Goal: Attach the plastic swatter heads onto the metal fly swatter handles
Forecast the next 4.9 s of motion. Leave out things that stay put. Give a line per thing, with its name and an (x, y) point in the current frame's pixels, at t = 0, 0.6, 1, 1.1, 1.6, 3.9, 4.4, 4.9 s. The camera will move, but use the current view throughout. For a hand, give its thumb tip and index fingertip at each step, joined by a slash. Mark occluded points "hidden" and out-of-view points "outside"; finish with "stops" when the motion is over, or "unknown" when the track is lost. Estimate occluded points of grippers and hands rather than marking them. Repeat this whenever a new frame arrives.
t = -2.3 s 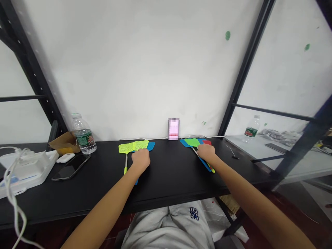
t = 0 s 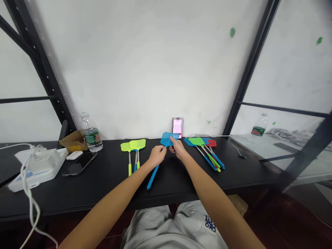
blue plastic swatter head: (169, 139) (173, 137) (179, 140) (175, 143) (173, 149) stops
blue swatter handle grip: (153, 178) (154, 177) (153, 180) (154, 181) (152, 182) (163, 156) (162, 161) (162, 160)
metal swatter rod: (162, 154) (164, 157) (164, 158) (165, 158) (167, 159) hidden (182, 143) (184, 151)
left hand: (166, 149)/(165, 154) (171, 147)/(168, 152) (171, 151)/(168, 157) (171, 152)/(169, 158) (170, 156)/(168, 160) (167, 153)/(166, 155) stops
right hand: (170, 136)/(172, 144) (177, 132)/(178, 140) (181, 135)/(184, 140) (175, 140)/(179, 144) (178, 146)/(181, 145) unknown

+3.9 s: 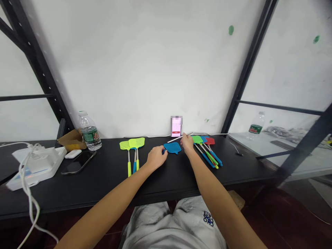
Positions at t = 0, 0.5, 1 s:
metal swatter rod: hidden (180, 141) (182, 149)

